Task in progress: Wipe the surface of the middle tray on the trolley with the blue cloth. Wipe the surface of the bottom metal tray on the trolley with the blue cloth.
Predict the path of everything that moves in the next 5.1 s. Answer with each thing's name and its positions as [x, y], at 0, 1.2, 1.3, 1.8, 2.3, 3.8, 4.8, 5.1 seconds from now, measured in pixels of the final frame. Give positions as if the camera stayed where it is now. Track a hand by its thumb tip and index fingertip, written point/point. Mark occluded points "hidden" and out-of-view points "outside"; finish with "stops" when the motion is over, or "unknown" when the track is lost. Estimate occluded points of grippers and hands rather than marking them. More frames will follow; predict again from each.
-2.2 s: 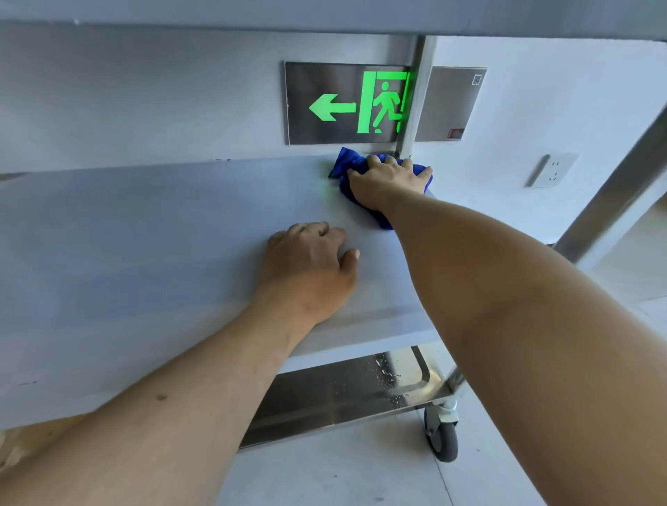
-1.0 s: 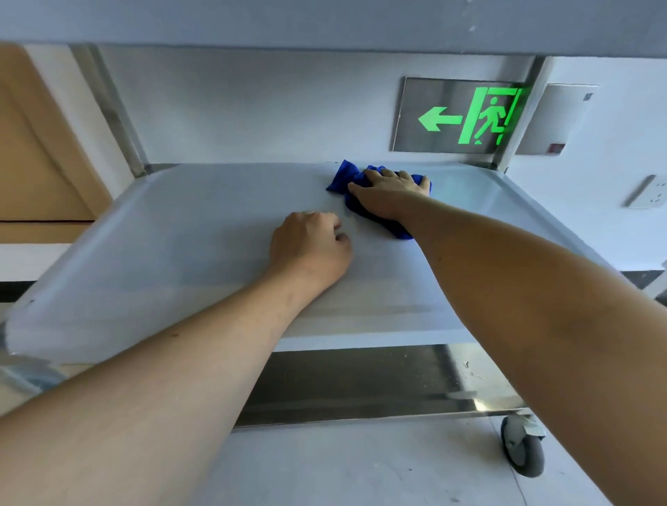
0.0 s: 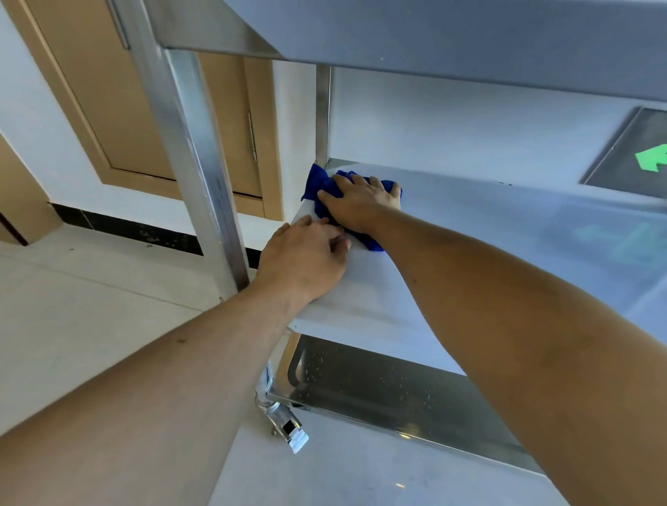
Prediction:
blue cloth: [340, 196] [637, 265] outside outside outside [324, 459] [325, 317] [328, 296]
left hand: [346, 232]/[346, 235] [639, 311]/[587, 299] [636, 308]/[583, 296] [635, 309]/[579, 293] [594, 291]/[549, 288] [280, 411]/[274, 404] [315, 346]/[309, 345] [319, 356]/[306, 339]
right hand: [323, 190]/[335, 183] [632, 257]/[633, 243] [663, 262]/[664, 249] outside [652, 301]/[652, 279] [356, 466]/[317, 441] [317, 323]/[316, 299] [323, 293]/[321, 276]

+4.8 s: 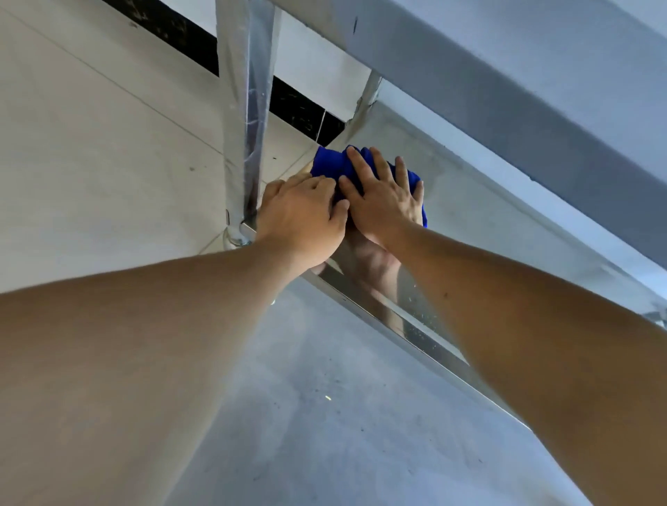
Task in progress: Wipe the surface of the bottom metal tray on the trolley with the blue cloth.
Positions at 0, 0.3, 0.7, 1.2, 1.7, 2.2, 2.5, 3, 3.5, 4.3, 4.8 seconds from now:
blue cloth: [356, 175] [365, 154] [374, 130] [370, 147] [368, 202] [407, 258] [441, 233] [461, 183] [459, 189] [476, 306] [523, 298]
left hand: [341, 197]/[328, 197] [340, 213]/[325, 190] [339, 215]/[325, 193] [339, 213]/[326, 194] [336, 213]/[332, 201] [353, 207]/[342, 210] [410, 231]/[405, 225] [419, 230]/[411, 208] [419, 231]/[412, 208] [422, 232]/[416, 201] [483, 279]/[480, 258]
right hand: [345, 178]/[353, 148] [362, 146]/[365, 125] [372, 123]/[382, 115] [371, 148]/[371, 136] [363, 207]/[361, 201] [389, 268]/[408, 246] [422, 237]/[442, 216] [452, 181]/[466, 170] [451, 189]/[464, 173] [457, 315]/[475, 285] [502, 297]/[525, 274]

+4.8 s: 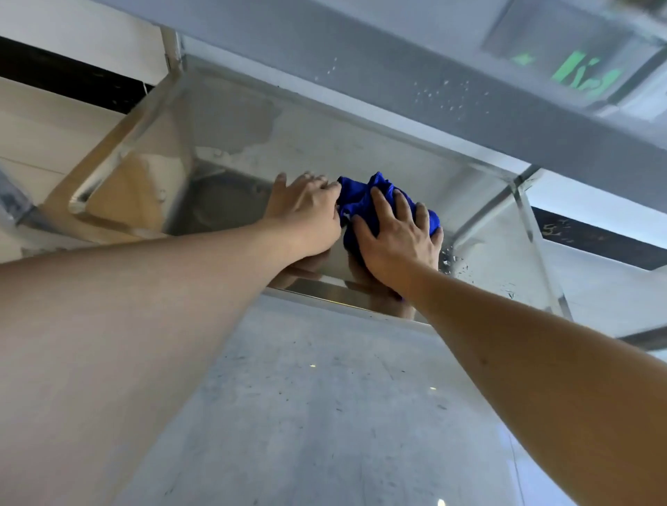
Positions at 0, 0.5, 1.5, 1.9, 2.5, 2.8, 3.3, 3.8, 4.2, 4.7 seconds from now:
blue cloth: [379, 211] [384, 149] [415, 215] [467, 257] [474, 222] [466, 188] [481, 175] [501, 221] [527, 275] [457, 256]
left hand: [336, 204]/[333, 187] [344, 202]/[337, 186] [346, 198]/[334, 191] [447, 213]/[432, 202] [445, 227]/[429, 223] [442, 228]/[432, 217] [444, 231]/[433, 215] [441, 231]/[429, 218] [442, 232]/[427, 220] [417, 215]/[415, 199]
right hand: [358, 215]/[377, 188] [372, 151]/[387, 136] [402, 221]/[412, 195] [448, 262]/[461, 231] [460, 225]/[474, 205] [456, 191]/[463, 177] [470, 174]/[479, 163] [491, 222]/[503, 204] [515, 286]/[532, 263] [437, 263]/[453, 236]

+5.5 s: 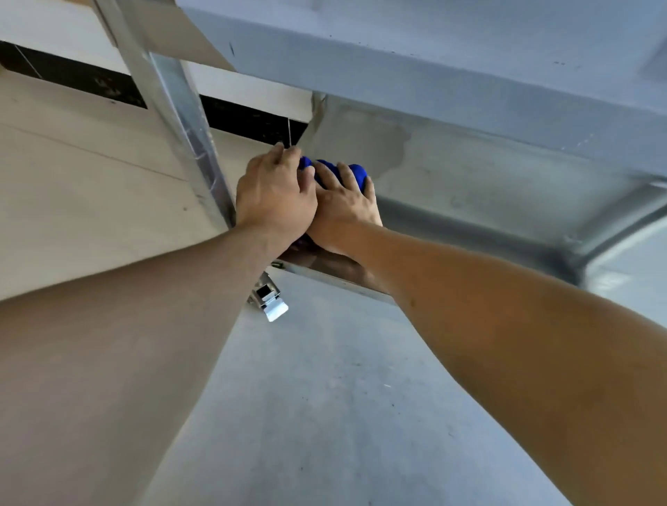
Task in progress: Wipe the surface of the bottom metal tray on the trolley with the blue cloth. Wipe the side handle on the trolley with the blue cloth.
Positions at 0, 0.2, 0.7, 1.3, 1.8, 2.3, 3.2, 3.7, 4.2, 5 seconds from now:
blue cloth: [329, 177] [373, 180] [592, 224] [634, 232] [413, 163] [459, 158] [542, 268] [346, 267] [431, 67] outside
left hand: [306, 165]/[296, 151] [350, 174]/[336, 158] [568, 232]/[552, 211] [545, 216]/[522, 202] [381, 192]/[370, 193] [471, 209]/[454, 207] [501, 227]/[473, 216] [247, 188]/[265, 171] outside/[212, 4] outside
right hand: [293, 210]/[300, 164] [352, 190]/[359, 161] [574, 230]/[589, 208] [618, 228]/[637, 211] [399, 169]/[408, 148] [452, 163]/[464, 143] [541, 273]/[552, 262] [356, 297]/[349, 240] [481, 188]/[393, 86] outside

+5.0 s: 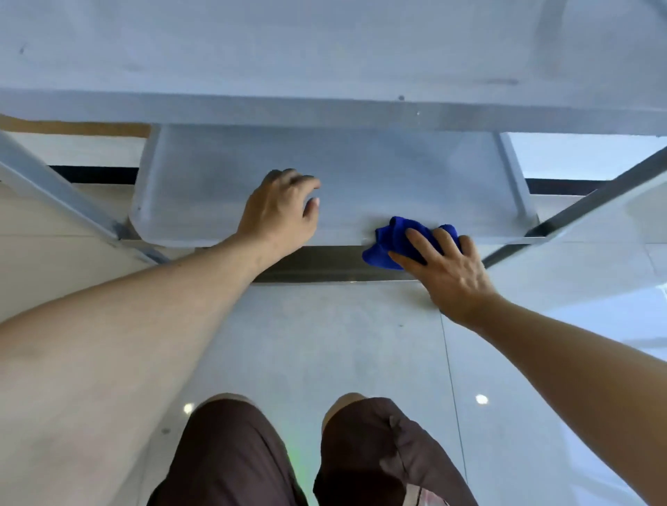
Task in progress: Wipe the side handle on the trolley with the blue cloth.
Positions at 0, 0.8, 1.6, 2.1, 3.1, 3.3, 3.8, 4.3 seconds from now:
blue cloth: [406, 243] [469, 142] outside [115, 102] outside outside outside outside
left hand: [312, 198]/[312, 186] [291, 108]/[286, 100] outside outside outside/[653, 68] outside unknown
right hand: [451, 278]/[402, 248] [532, 202]/[481, 130] outside [187, 137]/[136, 127] outside outside unknown

